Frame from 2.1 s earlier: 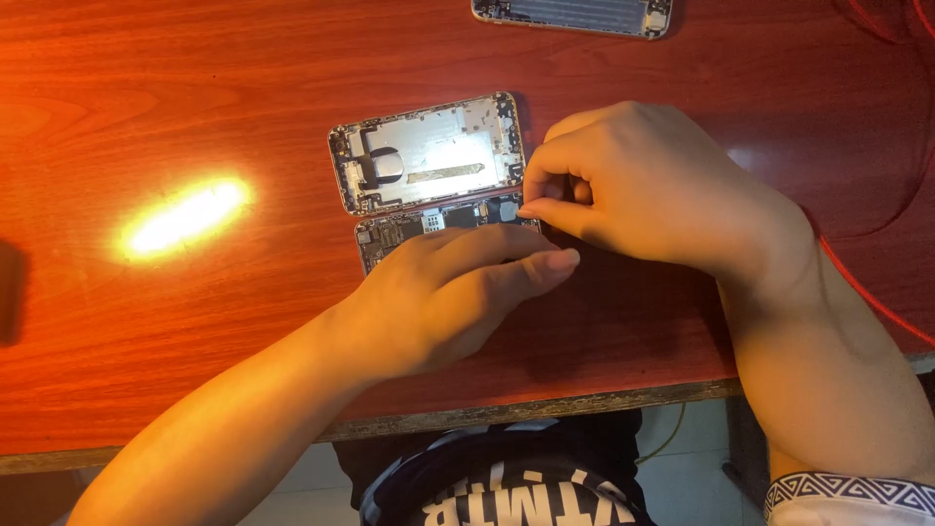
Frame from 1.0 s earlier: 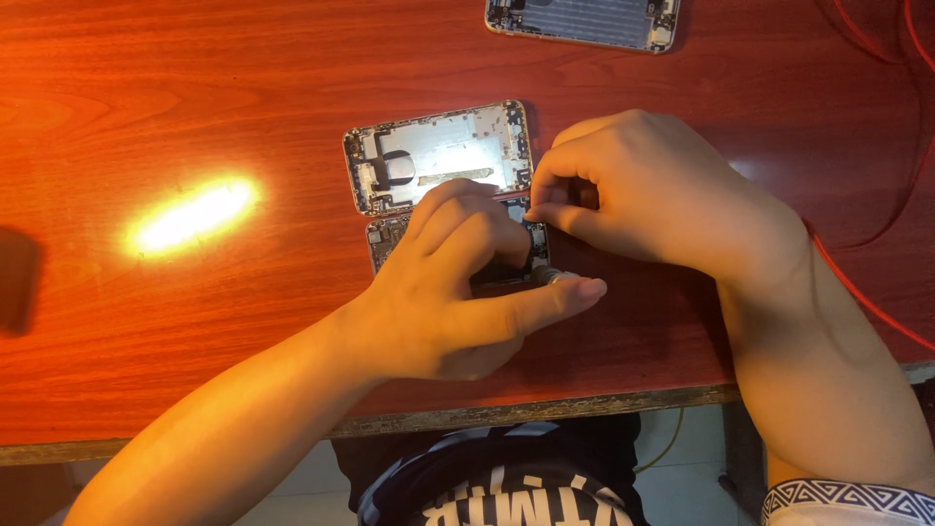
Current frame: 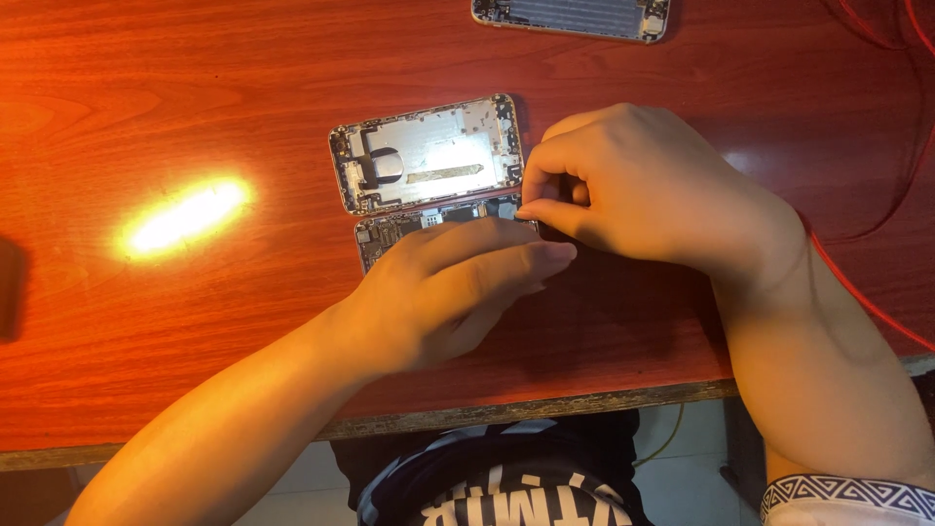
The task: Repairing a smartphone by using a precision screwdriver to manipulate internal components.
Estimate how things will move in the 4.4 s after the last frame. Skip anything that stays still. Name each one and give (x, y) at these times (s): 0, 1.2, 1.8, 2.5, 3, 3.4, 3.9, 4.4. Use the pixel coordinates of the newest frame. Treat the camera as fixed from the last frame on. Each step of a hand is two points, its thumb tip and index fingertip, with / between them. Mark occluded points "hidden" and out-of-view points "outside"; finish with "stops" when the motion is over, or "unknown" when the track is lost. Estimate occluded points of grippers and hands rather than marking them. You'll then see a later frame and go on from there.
silver precision screwdriver: hidden (413, 149) (499, 189) (515, 239) (520, 236) (504, 207) (503, 198) (529, 242)
left hand: (521, 261)/(556, 247) (440, 177)/(347, 97) (510, 223)/(501, 143) (463, 258)/(557, 243) (491, 237)/(568, 241) (502, 228)/(513, 169) (507, 227)/(510, 156) (509, 244)/(577, 251)
right hand: (530, 213)/(548, 223) (515, 182)/(523, 185) (535, 172)/(536, 173) (539, 189)/(549, 196) (537, 193)/(552, 197) (535, 191)/(553, 190) (531, 192)/(540, 194) (539, 196)/(545, 198)

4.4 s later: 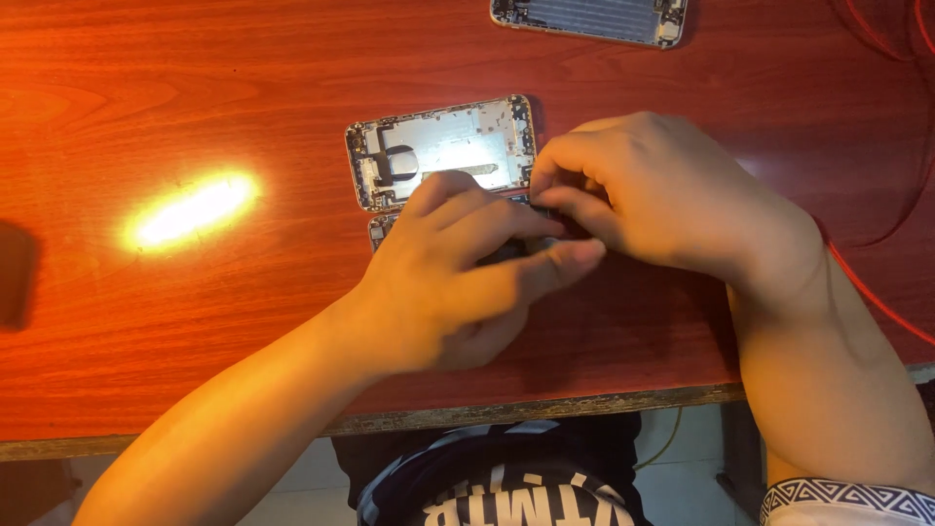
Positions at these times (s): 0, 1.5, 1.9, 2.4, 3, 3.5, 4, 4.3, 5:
silver precision screwdriver: (542, 244) (553, 207) (530, 193) (501, 174) (465, 151) (432, 137) (452, 129) (523, 156) (543, 159)
left hand: (522, 245)/(590, 254) (524, 228)/(578, 212) (520, 234)/(581, 225) (537, 237)/(569, 208) (497, 189)/(437, 92) (468, 164)/(375, 84) (480, 162)/(418, 78) (530, 175)/(533, 134) (541, 179)/(547, 143)
right hand: (549, 199)/(555, 202) (571, 216)/(573, 221) (563, 225)/(566, 230) (558, 216)/(561, 224) (529, 214)/(538, 221) (541, 178)/(554, 180) (608, 98)/(613, 99) (625, 70)/(629, 92) (599, 100)/(605, 110)

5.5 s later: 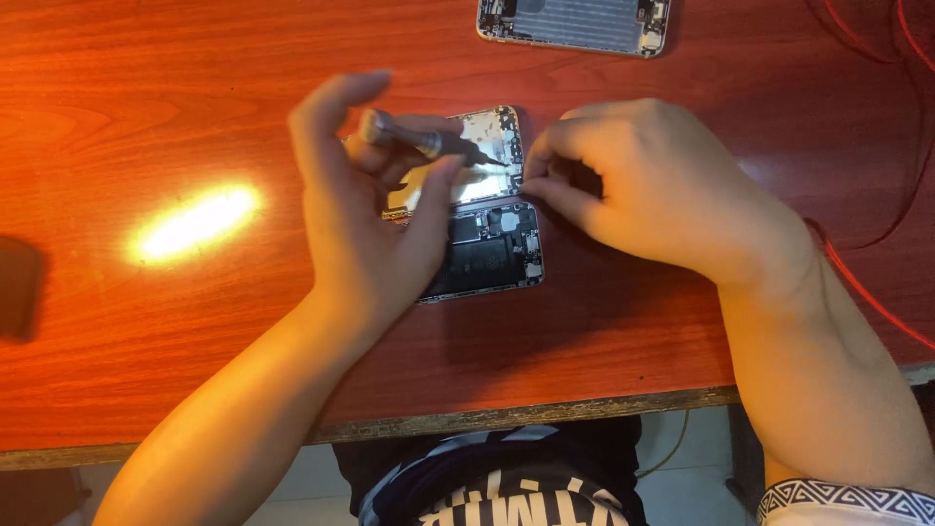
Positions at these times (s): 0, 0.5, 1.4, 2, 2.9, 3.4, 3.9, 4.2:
silver precision screwdriver: (432, 143) (418, 145) (415, 146) (402, 139) (476, 178) stops
left hand: (451, 163)/(385, 91) (449, 163)/(364, 83) (449, 162)/(355, 77) (438, 152)/(341, 70) (492, 198)/(483, 125) (496, 198)/(480, 125) (495, 196)/(470, 119) (499, 202)/(478, 126)
right hand: (530, 187)/(540, 183) (516, 223)/(516, 220) (493, 189)/(501, 183) (508, 219)/(513, 210) (528, 203)/(567, 208) (531, 214)/(540, 218) (530, 229)/(522, 222) (531, 228)/(531, 226)

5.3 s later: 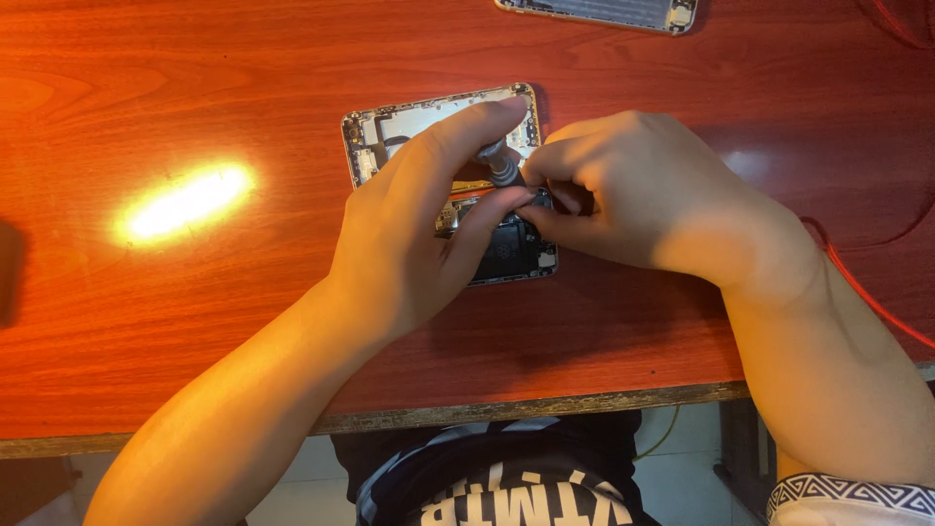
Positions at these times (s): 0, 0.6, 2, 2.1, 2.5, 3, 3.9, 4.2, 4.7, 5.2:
silver precision screwdriver: (501, 165) (495, 156) (486, 146) (485, 146) (487, 145) (486, 144) (490, 148) (482, 146) (525, 218) (549, 255)
left hand: (512, 190)/(508, 115) (511, 181)/(497, 99) (509, 171)/(484, 84) (506, 170)/(486, 83) (506, 168)/(487, 83) (505, 167)/(485, 79) (510, 169)/(487, 84) (501, 169)/(472, 83) (540, 252)/(533, 172) (561, 271)/(575, 223)
right hand: (538, 208)/(570, 213) (553, 176)/(546, 185) (552, 175)/(564, 189) (552, 175)/(561, 186) (559, 183)/(557, 191) (547, 196)/(546, 203) (537, 202)/(541, 207) (543, 211)/(551, 219) (561, 190)/(596, 202) (570, 227)/(614, 231)

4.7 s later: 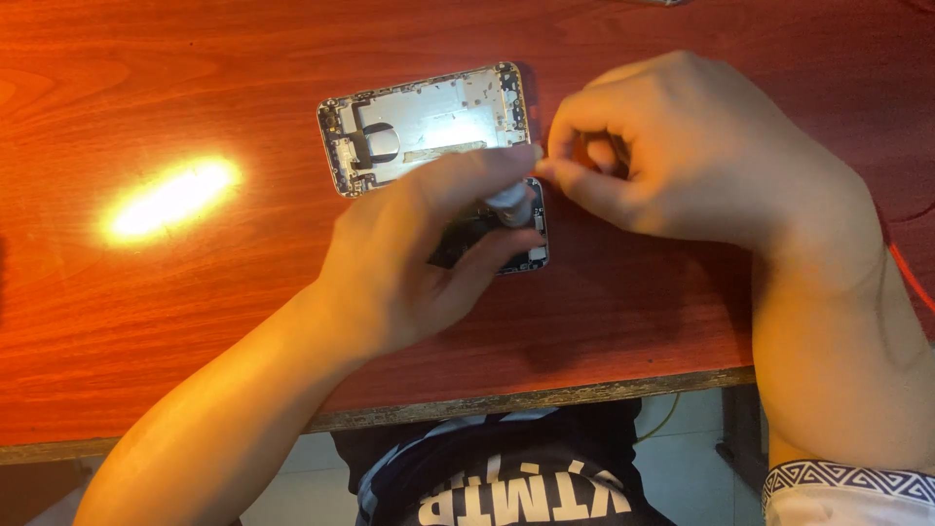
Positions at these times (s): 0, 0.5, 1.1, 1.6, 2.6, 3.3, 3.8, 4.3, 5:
silver precision screwdriver: (510, 203) (534, 242) (537, 255) (553, 268) (547, 281) (523, 245) (536, 250) stops
left hand: (527, 239)/(516, 154) (548, 259)/(559, 207) (543, 260)/(565, 221) (546, 297)/(588, 273) (513, 298)/(598, 303) (531, 256)/(545, 206) (542, 267)/(564, 210) stops
right hand: (549, 173)/(586, 184) (560, 211)/(605, 214) (569, 222)/(595, 214) (545, 226)/(591, 210) (576, 219)/(594, 212) (538, 211)/(600, 213) (564, 214)/(593, 210) (581, 219)/(592, 204) (552, 221)/(592, 206)

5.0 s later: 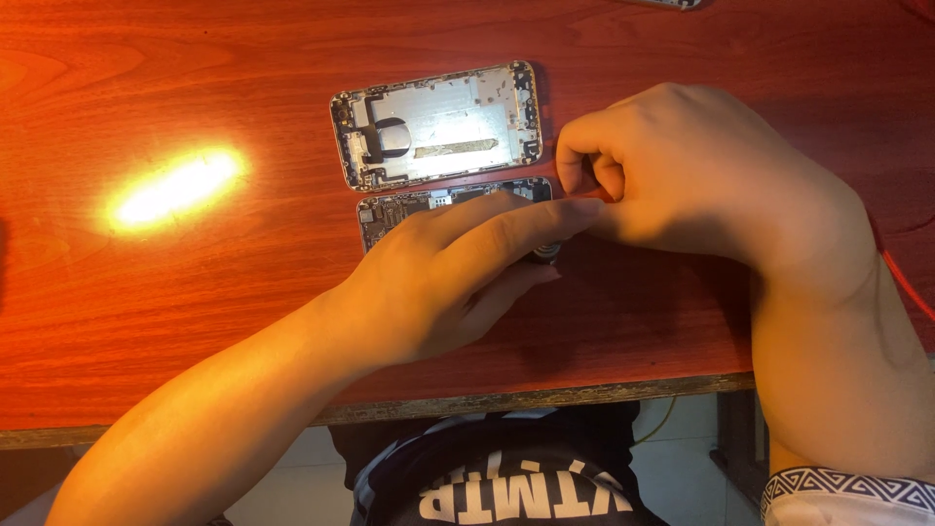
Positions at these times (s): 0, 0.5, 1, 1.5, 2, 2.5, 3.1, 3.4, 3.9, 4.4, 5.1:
silver precision screwdriver: (545, 251) (443, 144) (437, 139) (451, 130) (474, 127) (473, 134) (469, 137) (473, 140) (469, 142) (514, 223) (544, 237)
left hand: (551, 264)/(579, 207) (489, 187)/(392, 76) (487, 177)/(390, 66) (487, 167)/(420, 62) (484, 160)/(462, 71) (489, 164)/(462, 72) (491, 172)/(449, 78) (494, 177)/(452, 81) (492, 175)/(445, 85) (531, 249)/(525, 191) (554, 260)/(563, 201)
right hand: (560, 218)/(600, 204) (531, 222)/(523, 203) (553, 190)/(555, 200) (545, 166)/(557, 168) (544, 177)/(557, 178) (537, 180)/(556, 192) (530, 200)/(539, 201) (530, 195)/(542, 199) (523, 193)/(533, 198) (559, 198)/(619, 216) (590, 212)/(629, 214)

